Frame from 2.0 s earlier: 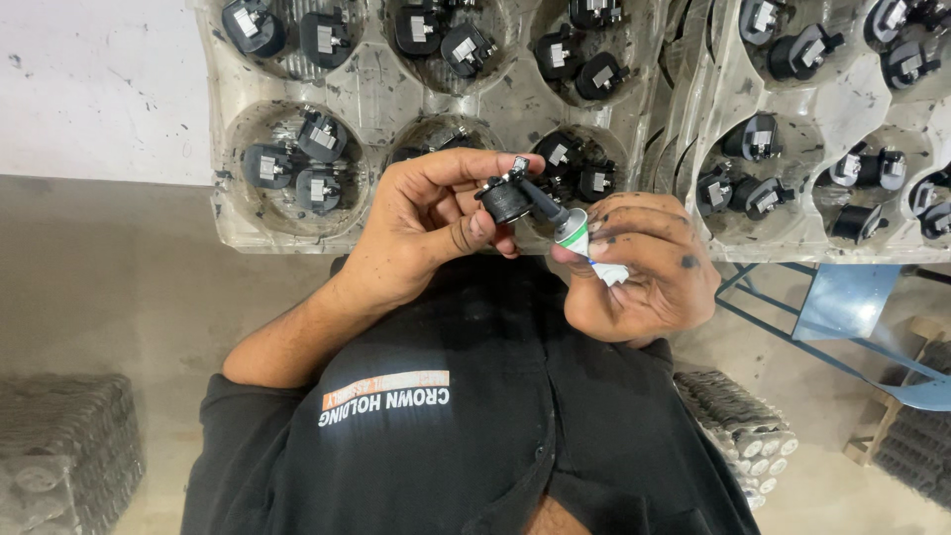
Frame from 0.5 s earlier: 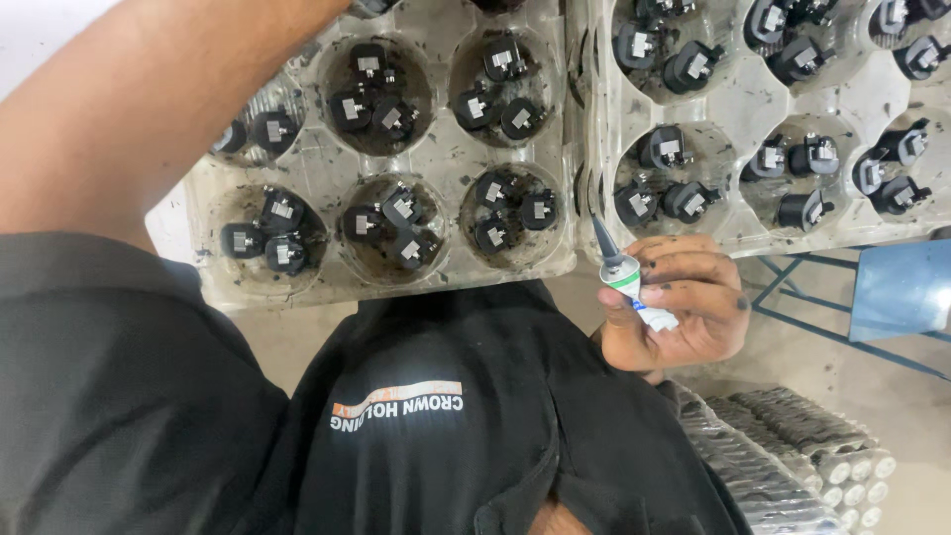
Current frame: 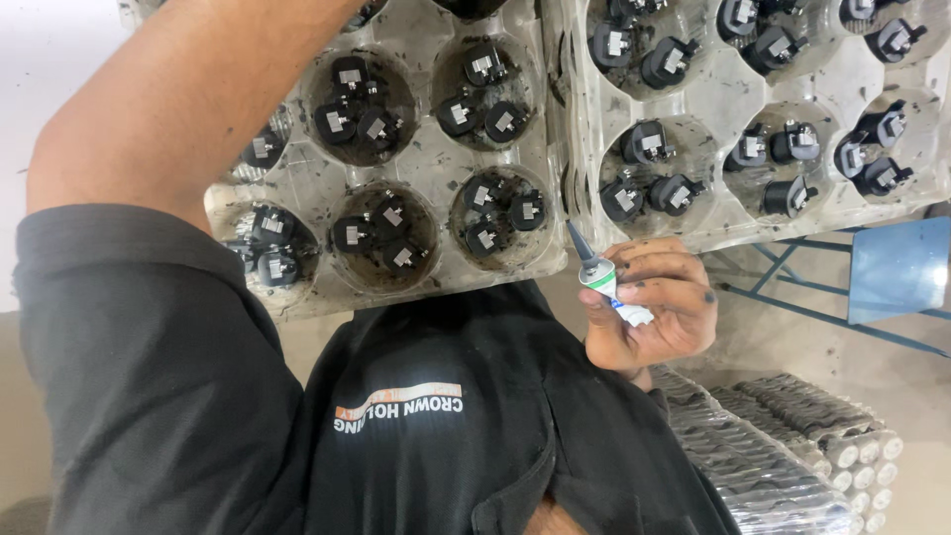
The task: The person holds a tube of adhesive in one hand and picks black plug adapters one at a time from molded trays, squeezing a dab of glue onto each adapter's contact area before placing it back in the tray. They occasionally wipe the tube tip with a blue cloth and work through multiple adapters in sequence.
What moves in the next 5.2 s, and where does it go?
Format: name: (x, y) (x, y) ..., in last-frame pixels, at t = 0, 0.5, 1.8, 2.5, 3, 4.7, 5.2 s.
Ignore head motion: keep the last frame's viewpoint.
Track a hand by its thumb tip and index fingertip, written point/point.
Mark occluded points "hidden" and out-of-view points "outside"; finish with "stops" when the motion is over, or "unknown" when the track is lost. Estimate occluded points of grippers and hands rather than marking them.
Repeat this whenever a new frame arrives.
white adhesive tube with dark nozzle: (602, 279) (581, 266) (480, 290) (490, 278) (484, 276) (613, 267) (621, 255)
black plug adapter: hidden (354, 11) (396, 243) (406, 250) (413, 247) hidden hidden
right hand: (579, 289)/(634, 288) (537, 270)/(605, 284) (454, 295)/(500, 295) (466, 292)/(520, 282) (460, 279)/(508, 281) (593, 279)/(647, 271) (595, 267)/(652, 264)

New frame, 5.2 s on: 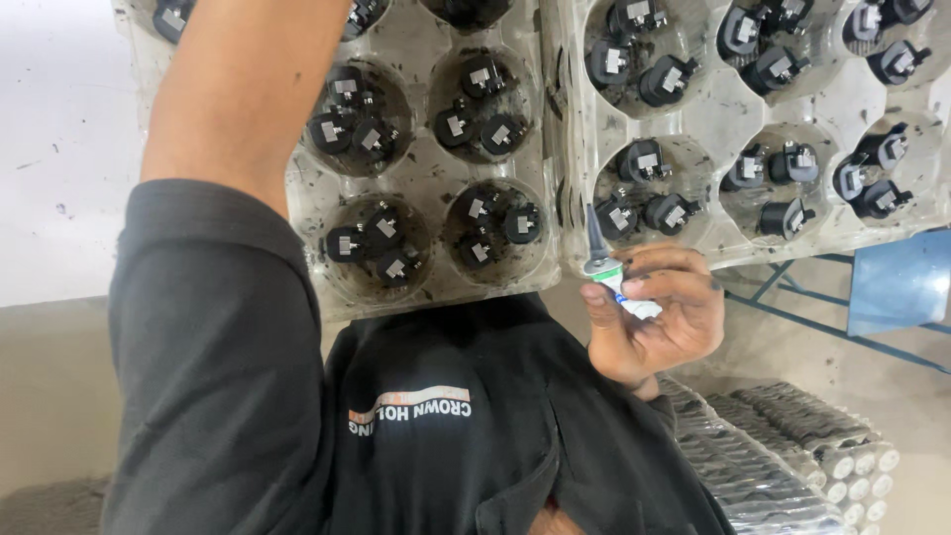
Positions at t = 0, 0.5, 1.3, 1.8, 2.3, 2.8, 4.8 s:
white adhesive tube with dark nozzle: (608, 273) (571, 268) (471, 268) (467, 268) (471, 276) (480, 267) (590, 250)
black plug adapter: hidden outside (384, 223) (390, 222) (394, 223) (413, 241) hidden
right hand: (582, 284)/(638, 283) (535, 271)/(595, 284) (455, 281)/(496, 273) (447, 271)/(485, 268) (450, 277)/(489, 278) (461, 268)/(506, 267) (564, 249)/(618, 218)

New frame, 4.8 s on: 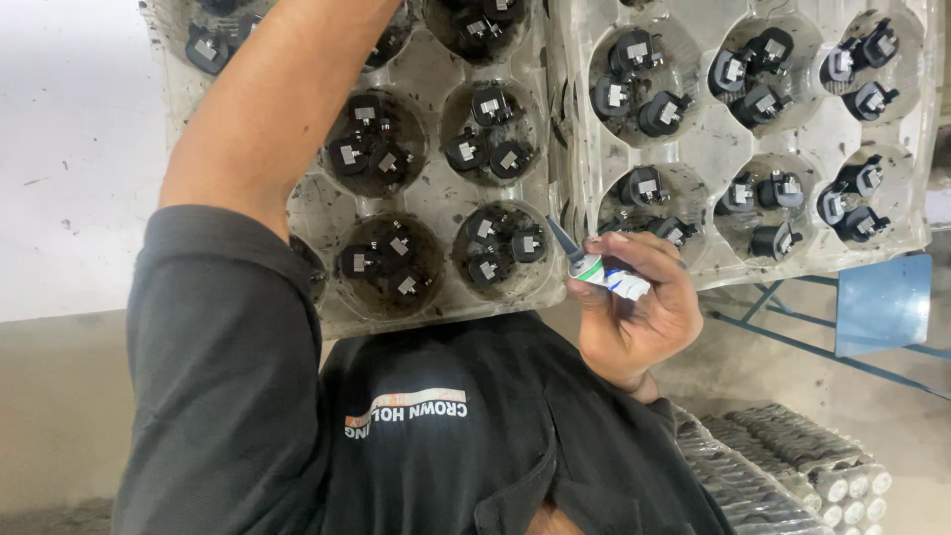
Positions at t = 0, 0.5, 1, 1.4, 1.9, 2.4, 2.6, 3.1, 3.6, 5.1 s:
white adhesive tube with dark nozzle: (594, 272) (594, 269) (561, 274) (493, 293) (484, 307) (486, 311) (486, 312) (510, 308) (504, 309) (600, 311)
black plug adapter: hidden hidden (381, 7) (389, 240) (404, 253) (410, 245) (412, 245) (426, 258) (437, 273) hidden
right hand: (569, 270)/(621, 242) (566, 267)/(607, 247) (528, 268)/(568, 251) (474, 284)/(490, 267) (468, 290)/(473, 284) (467, 294)/(477, 287) (467, 296)/(476, 288) (480, 295)/(503, 284) (475, 293)/(499, 286) (572, 306)/(610, 290)

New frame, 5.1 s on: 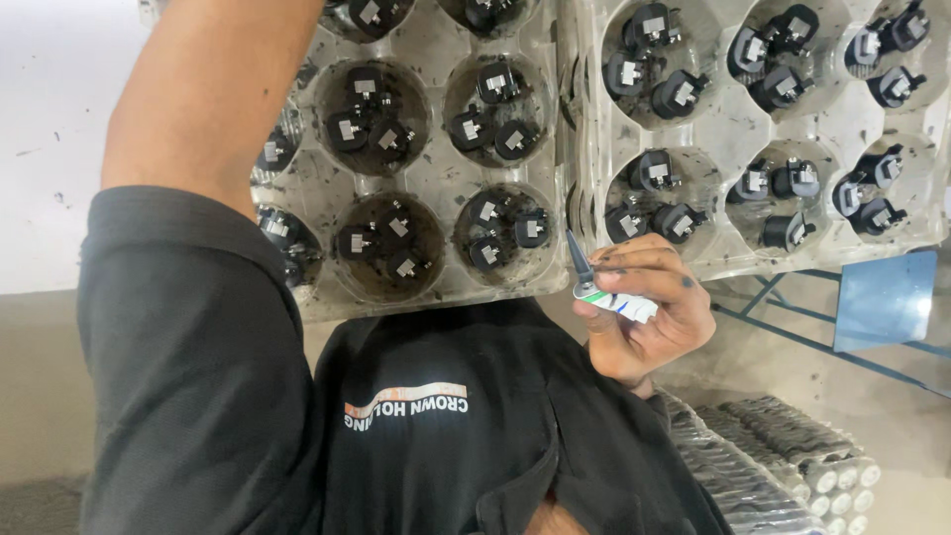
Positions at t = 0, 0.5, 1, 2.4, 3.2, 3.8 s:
white adhesive tube with dark nozzle: (602, 299) (607, 295) (593, 290) (484, 305) (511, 293) (502, 302)
black plug adapter: hidden hidden hidden (408, 242) (427, 259) (428, 258)
right hand: (573, 292)/(613, 277) (578, 295)/(623, 275) (559, 281)/(608, 270) (477, 290)/(467, 284) (496, 273)/(498, 267) (486, 283)/(485, 278)

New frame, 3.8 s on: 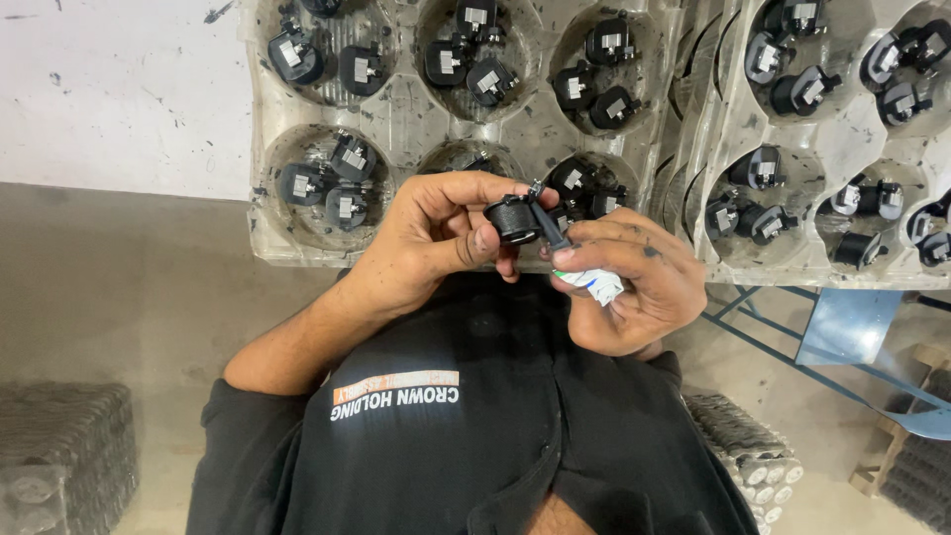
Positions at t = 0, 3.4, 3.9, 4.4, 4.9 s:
white adhesive tube with dark nozzle: (580, 275) (508, 270) (448, 282) (437, 288) (434, 300)
black plug adapter: hidden hidden (309, 175) (339, 209) (353, 209)
right hand: (559, 253)/(572, 248) (482, 250)/(512, 240) (431, 269)/(432, 254) (444, 278)/(415, 259) (434, 291)/(415, 268)

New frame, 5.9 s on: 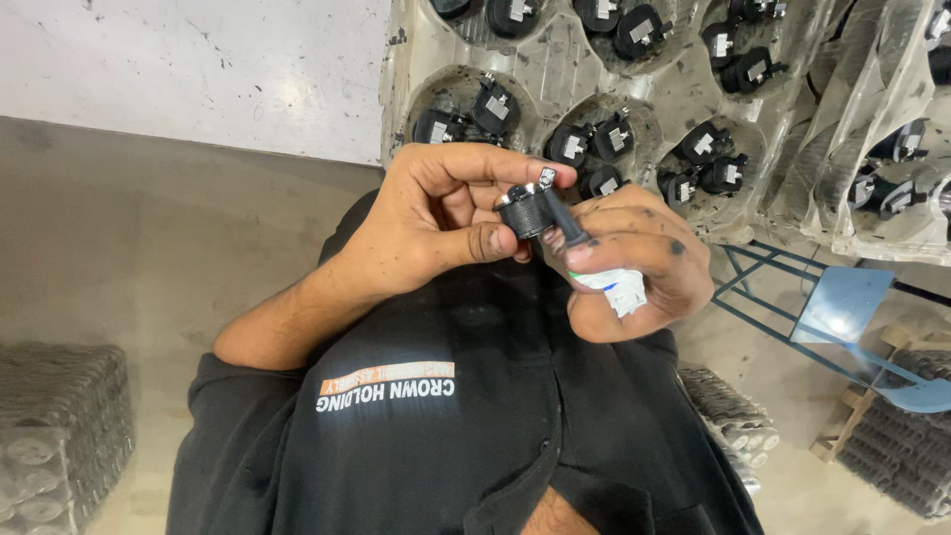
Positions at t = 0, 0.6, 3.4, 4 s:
white adhesive tube with dark nozzle: (599, 276) (594, 270) (626, 225) (619, 281)
black plug adapter: hidden hidden outside (544, 204)
left hand: (511, 237)/(538, 179) (501, 222)/(533, 179) outside (529, 214)/(539, 167)
right hand: (573, 249)/(585, 245) (578, 260)/(580, 242) (589, 233)/(623, 194) (582, 271)/(612, 251)

